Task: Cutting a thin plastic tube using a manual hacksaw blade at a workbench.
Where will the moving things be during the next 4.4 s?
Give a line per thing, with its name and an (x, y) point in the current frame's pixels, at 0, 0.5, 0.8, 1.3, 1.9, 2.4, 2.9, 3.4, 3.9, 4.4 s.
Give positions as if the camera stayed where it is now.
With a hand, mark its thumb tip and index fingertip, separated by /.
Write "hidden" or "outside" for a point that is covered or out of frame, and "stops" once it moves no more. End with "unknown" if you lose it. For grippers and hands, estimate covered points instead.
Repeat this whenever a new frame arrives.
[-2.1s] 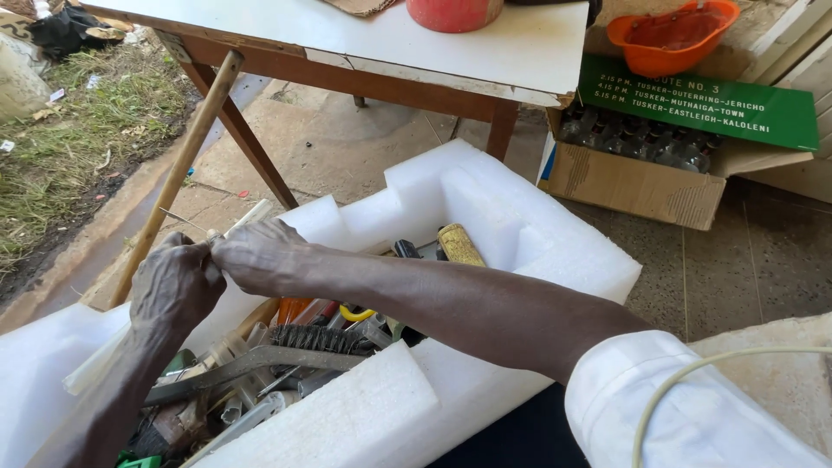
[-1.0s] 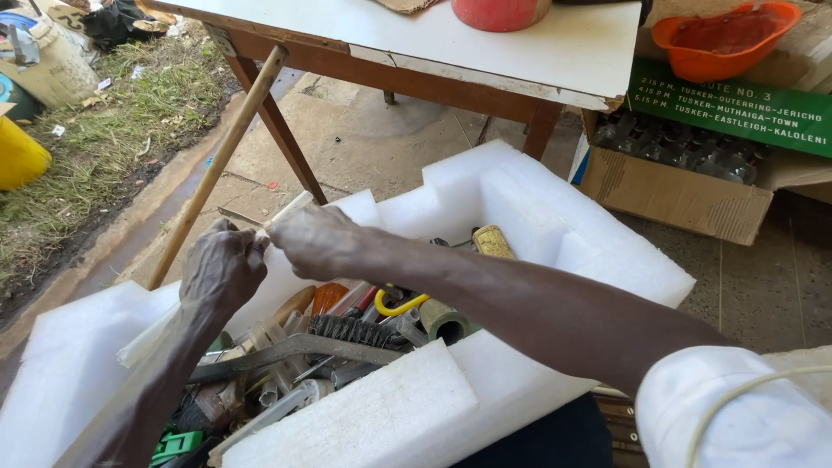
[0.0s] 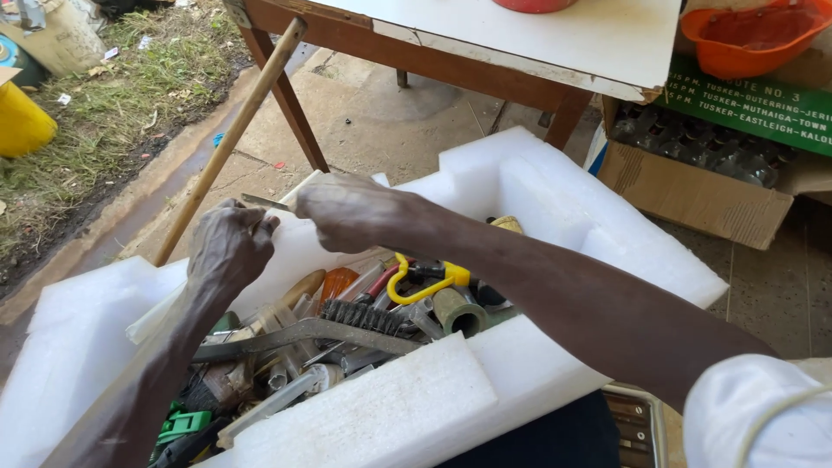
thin translucent plastic tube: (226, 254) (227, 255) (233, 253) (234, 252) (238, 253) (235, 252) (246, 257) (171, 246) (212, 247) (222, 230)
metal hacksaw blade: (358, 230) (345, 230) (342, 228) (353, 231) (360, 230) (353, 229) (347, 234) (373, 222) (346, 290) (368, 287)
left hand: (272, 224)/(270, 222) (273, 227)/(267, 234) (277, 225)/(277, 236) (282, 228)/(278, 227) (280, 226)/(275, 234) (280, 228)/(274, 235) (291, 231)/(289, 223) (211, 219)/(206, 194) (268, 220)/(268, 200) (280, 214)/(268, 204)
right hand: (328, 228)/(311, 226) (315, 237)/(303, 232) (320, 242)/(303, 236) (321, 231)/(314, 229) (331, 233)/(325, 235) (323, 237)/(308, 232) (315, 227)/(309, 232) (352, 221)/(346, 233) (302, 226)/(315, 177) (291, 213)/(320, 188)

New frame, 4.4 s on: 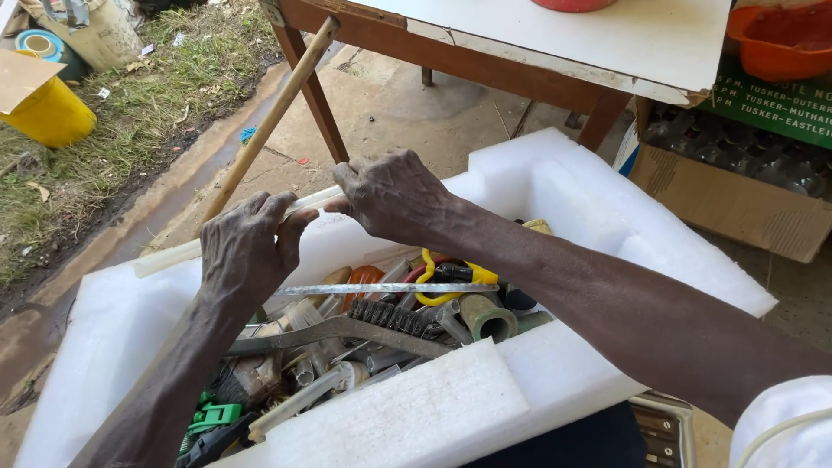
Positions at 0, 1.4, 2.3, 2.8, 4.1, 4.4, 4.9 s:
thin translucent plastic tube: (254, 225) (273, 232) (247, 252) (210, 222) (290, 256) stops
metal hacksaw blade: (386, 289) (386, 289) (383, 296) (431, 168) (383, 240) (392, 235) (391, 232)
left hand: (310, 210)/(298, 200) (309, 216)/(304, 211) (298, 229)/(288, 210) (236, 198)/(227, 193) (331, 231)/(326, 235) (325, 229)/(318, 229) (331, 233)/(327, 234)
right hand: (321, 210)/(349, 185) (322, 210)/(346, 200) (364, 288)/(374, 291) (393, 196)/(390, 182) (351, 241)/(334, 242) (365, 226)/(350, 235) (355, 225)/(352, 236)

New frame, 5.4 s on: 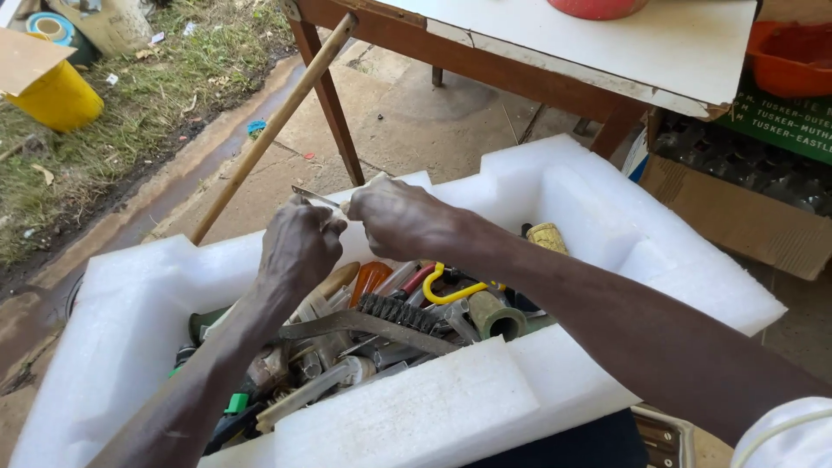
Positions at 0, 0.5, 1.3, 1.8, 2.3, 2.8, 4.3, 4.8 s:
metal hacksaw blade: (399, 233) (384, 228) (383, 235) (411, 245) (416, 246) (404, 244) (400, 245) (393, 237)
right hand: (366, 223)/(361, 232) (357, 225)/(353, 234) (362, 230)/(358, 235) (390, 231)/(387, 246) (391, 239)/(397, 251) (376, 228)/(381, 237) (375, 233)/(374, 240) (374, 229)/(360, 217)

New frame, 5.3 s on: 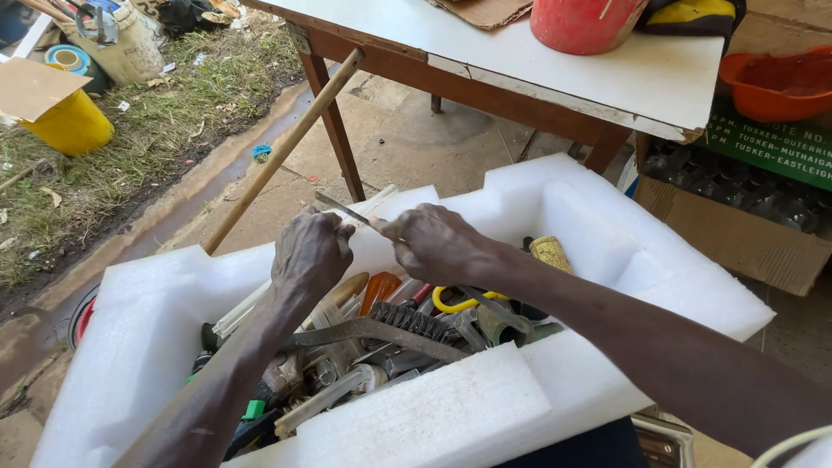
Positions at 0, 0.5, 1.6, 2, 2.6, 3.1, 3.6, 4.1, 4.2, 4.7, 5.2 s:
thin translucent plastic tube: (306, 259) (320, 257) (313, 258) (320, 256) (323, 253) (322, 253) (272, 231) (330, 233) (328, 232) (328, 238) (322, 250)
metal hacksaw blade: (421, 259) (401, 244) (392, 246) (409, 248) (418, 243) (414, 240) (497, 242) (460, 256) stops
left hand: (348, 231)/(343, 239) (357, 237)/(350, 240) (354, 236)/(343, 234) (366, 233)/(352, 228) (367, 229)/(361, 229) (363, 230)/(359, 234) (311, 206)/(305, 191) (373, 227)/(375, 208) (369, 227)/(373, 210) (380, 230)/(384, 216) (377, 244)/(383, 229)
right hand: (399, 251)/(384, 251) (386, 246)/(385, 251) (374, 243)/(374, 246) (397, 246)/(398, 254) (409, 244)/(398, 239) (400, 236)/(387, 232) (474, 236)/(455, 220) (399, 217)/(391, 209) (392, 222)/(399, 214) (388, 230)/(410, 220) (385, 245)/(401, 232)

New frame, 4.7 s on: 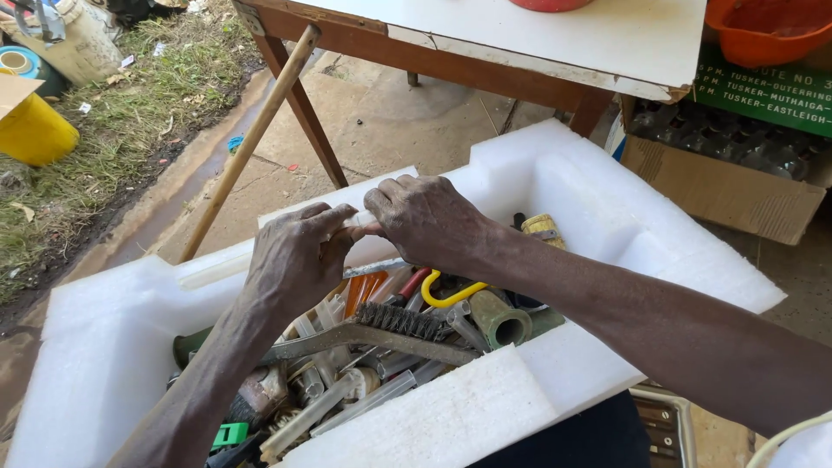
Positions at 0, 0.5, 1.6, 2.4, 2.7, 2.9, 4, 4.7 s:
thin translucent plastic tube: (299, 243) (292, 259) (267, 248) (302, 256) (304, 256) (307, 254) (319, 236) (401, 211)
metal hacksaw blade: (439, 251) (439, 251) (429, 265) (458, 159) (422, 202) (406, 227) (400, 226) (497, 216)
left hand: (355, 229)/(358, 212) (351, 246)/(357, 228) (312, 221)/(309, 201) (341, 224)/(336, 208) (343, 222)/(337, 212) (343, 222)/(335, 215) (345, 217)/(338, 207) (430, 197)/(423, 186)
right hand: (364, 228)/(387, 214) (360, 246)/(377, 230) (414, 272)/(417, 261) (417, 166)/(414, 181) (398, 197)/(391, 197) (388, 215)/(353, 197) (397, 235)/(351, 196) (495, 214)/(443, 179)

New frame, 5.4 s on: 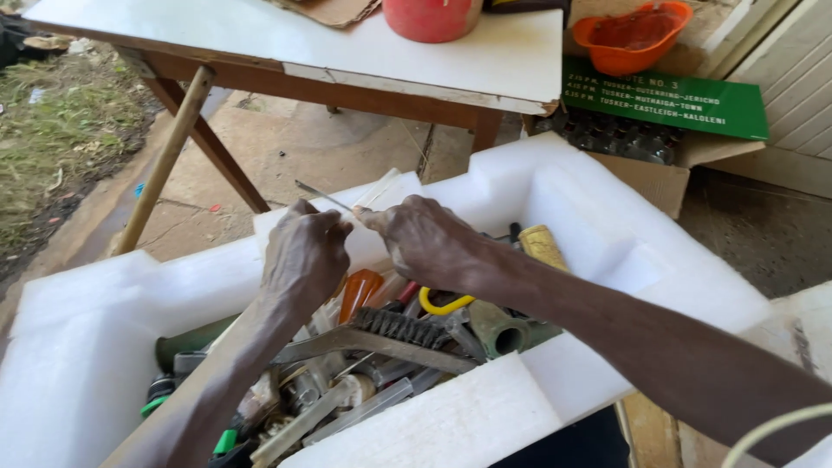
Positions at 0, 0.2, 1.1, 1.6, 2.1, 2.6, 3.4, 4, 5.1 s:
thin translucent plastic tube: (309, 256) (300, 260) (285, 263) (294, 264) (286, 262) (259, 272) (289, 259) (296, 254) (282, 270)
metal hacksaw blade: (403, 246) (384, 225) (375, 232) (372, 234) (364, 236) (388, 243) (389, 242) (393, 236) (396, 239)
left hand: (347, 228)/(348, 224) (345, 229)/(342, 229) (346, 236)/(339, 226) (333, 233)/(331, 231) (324, 228)/(328, 223) (309, 230)/(299, 219) (302, 252)/(311, 219) (331, 236)/(309, 256) (338, 241)/(320, 240)
right hand: (391, 237)/(360, 232) (360, 224)/(355, 241) (369, 231)/(335, 213) (341, 225)/(308, 201) (382, 235)/(321, 198) (364, 242)/(326, 201) (369, 230)/(334, 231) (381, 232)/(345, 221) (365, 221)/(337, 200)

